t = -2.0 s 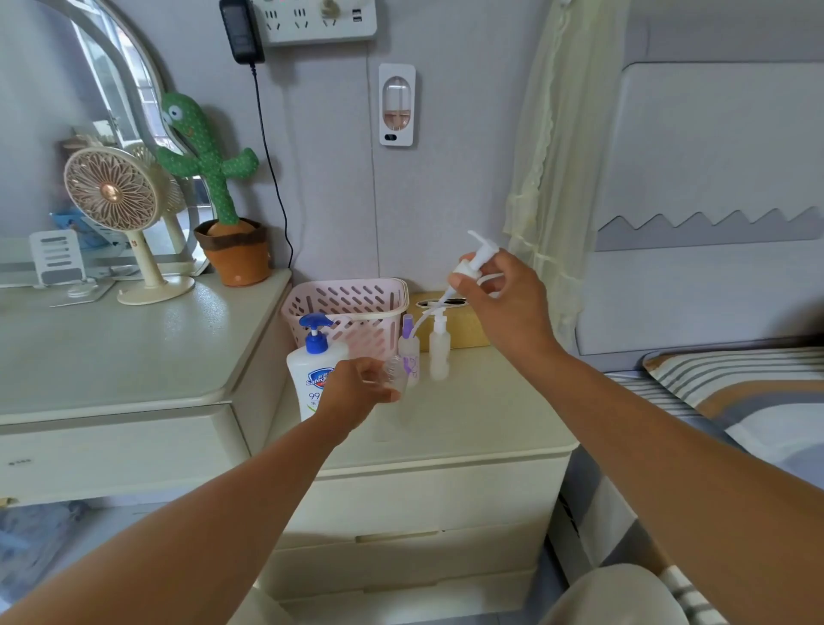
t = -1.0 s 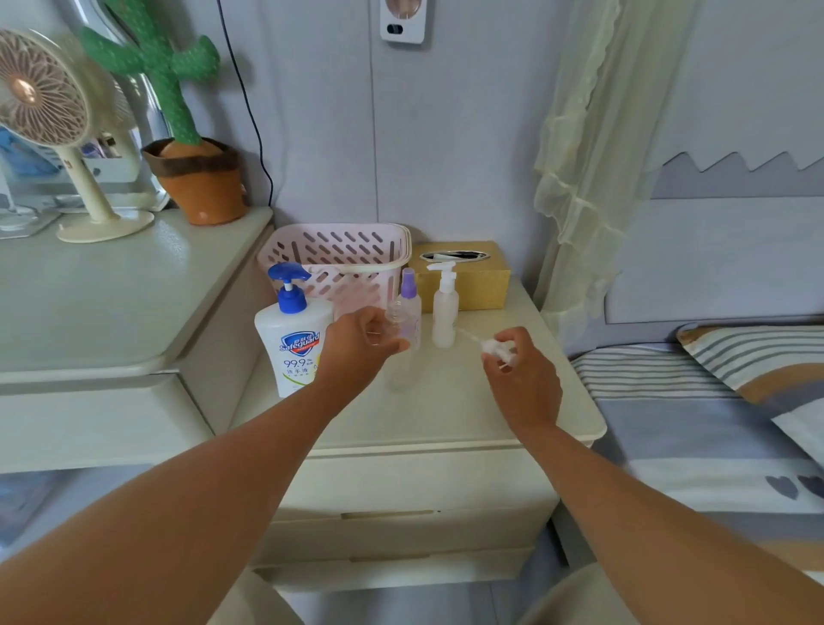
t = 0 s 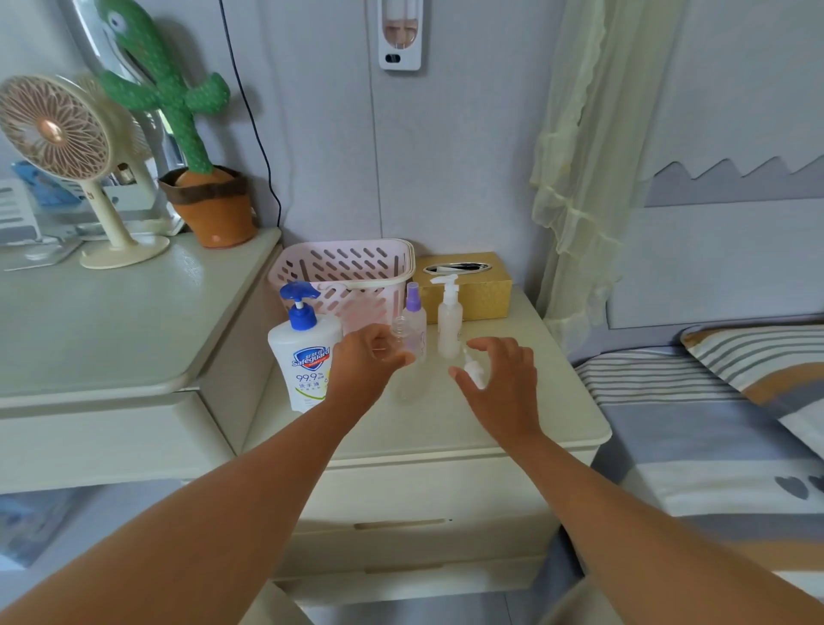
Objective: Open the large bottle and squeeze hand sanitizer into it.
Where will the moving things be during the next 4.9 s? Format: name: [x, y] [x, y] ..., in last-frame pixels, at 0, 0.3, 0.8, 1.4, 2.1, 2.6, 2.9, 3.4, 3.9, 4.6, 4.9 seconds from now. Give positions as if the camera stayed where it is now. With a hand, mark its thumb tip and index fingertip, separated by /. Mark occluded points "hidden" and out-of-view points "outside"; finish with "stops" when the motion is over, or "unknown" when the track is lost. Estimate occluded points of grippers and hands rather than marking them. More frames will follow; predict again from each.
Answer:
clear plastic bottle: [393, 340] [381, 339] [384, 324] [390, 351] [409, 335] [414, 333] [416, 331] [415, 333] [414, 330] [410, 336] [407, 343]
white Safeguard bottle with blue pump: [306, 358] [306, 358] [306, 358] [313, 361] [359, 381] [359, 383] [358, 383] [356, 381] [360, 376] [355, 377] [350, 382]
left hand: [415, 352]/[396, 335] [404, 349]/[381, 336] [402, 327]/[377, 321] [299, 280]/[310, 286] [352, 290]/[356, 293] [345, 287]/[367, 304] [351, 288]/[363, 307] [353, 246]/[367, 268] [382, 247]/[370, 284] [360, 287]/[368, 256] [366, 286]/[368, 279]
right hand: [452, 370]/[473, 345] [414, 390]/[438, 347] [384, 375]/[410, 338] [393, 376]/[404, 338] [415, 360]/[424, 323] [421, 353]/[425, 313] [424, 351]/[425, 310] [424, 352]/[426, 313] [422, 352]/[423, 313] [414, 358]/[417, 323] [414, 365]/[414, 330]

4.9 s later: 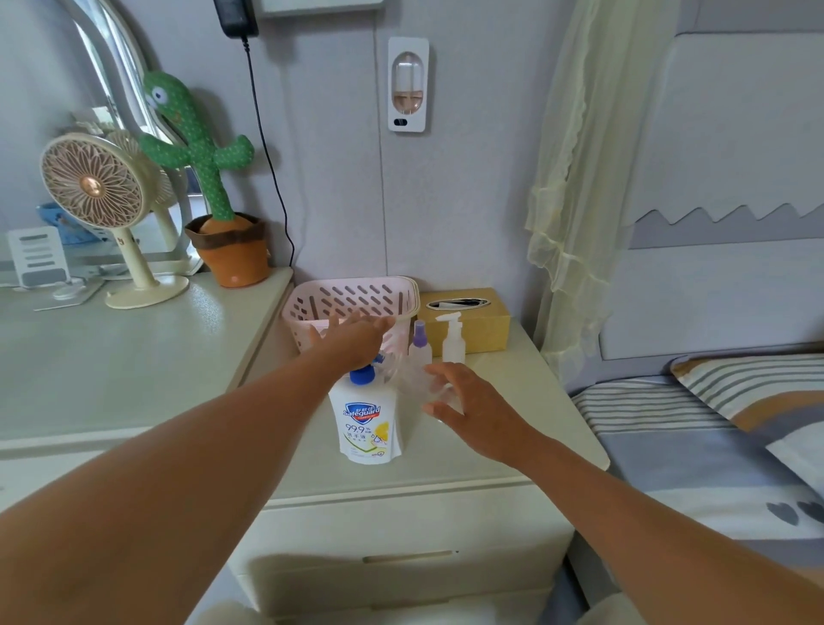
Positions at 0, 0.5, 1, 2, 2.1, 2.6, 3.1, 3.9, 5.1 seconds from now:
clear plastic bottle: [417, 379] [413, 373] [409, 377] [406, 383] [407, 385] [408, 385] [405, 392] [407, 388] [398, 390]
white Safeguard bottle with blue pump: [364, 415] [357, 410] [353, 414] [352, 411] stops
left hand: [378, 326]/[379, 318] [376, 324]/[371, 317] [364, 319]/[366, 319] [367, 322]/[367, 314] [372, 322]/[370, 318] [380, 320]/[372, 325] [375, 322]/[375, 314] [388, 311]/[376, 284] [379, 313]/[370, 294]
right hand: [424, 399]/[424, 366] [416, 393]/[419, 362] [412, 394]/[417, 362] [404, 404]/[413, 371] [405, 403]/[414, 369] [405, 402]/[414, 370] [403, 408]/[413, 375] [402, 404]/[413, 372] [400, 411]/[404, 372]

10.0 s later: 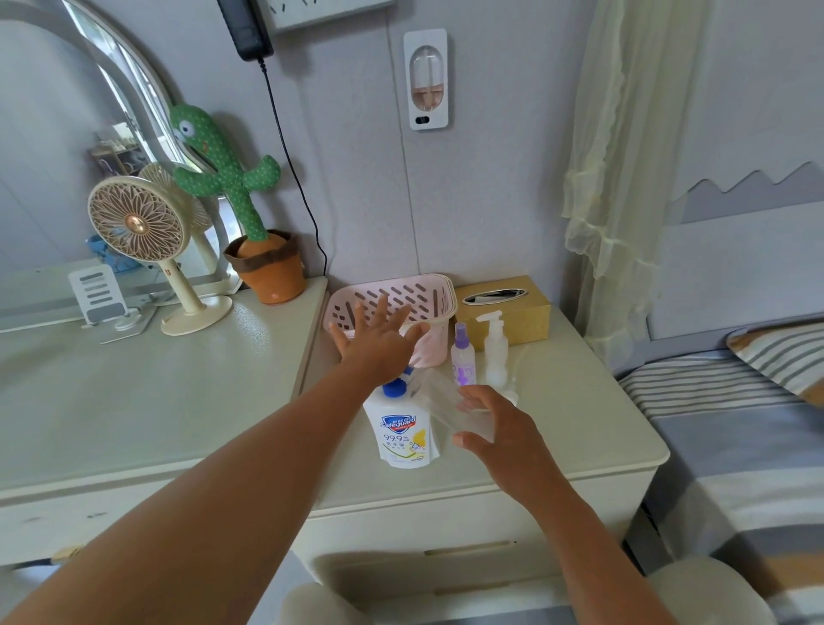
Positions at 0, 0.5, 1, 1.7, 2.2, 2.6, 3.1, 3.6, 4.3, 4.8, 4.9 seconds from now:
left hand: [422, 322]/[409, 301] [420, 324]/[407, 305] [421, 327]/[408, 310] [420, 328]/[408, 308] [422, 326]/[414, 319] [422, 325]/[410, 306] stops

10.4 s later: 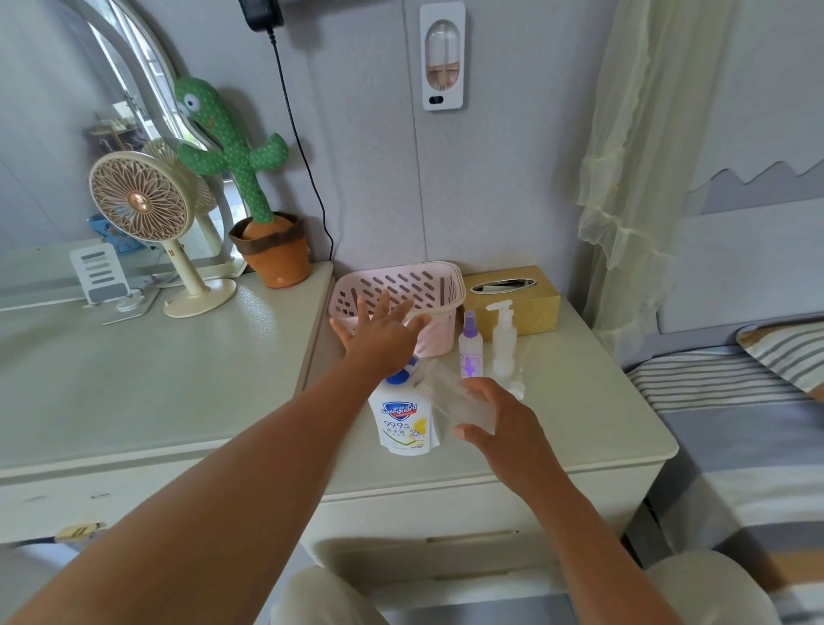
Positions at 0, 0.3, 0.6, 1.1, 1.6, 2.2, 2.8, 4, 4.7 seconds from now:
left hand: [422, 316]/[411, 295] [424, 309]/[412, 289] [420, 317]/[411, 296] [422, 312]/[412, 292] [423, 312]/[415, 292] [419, 320]/[420, 295] [422, 310]/[413, 289] [419, 318]/[416, 294] [405, 341]/[417, 307]

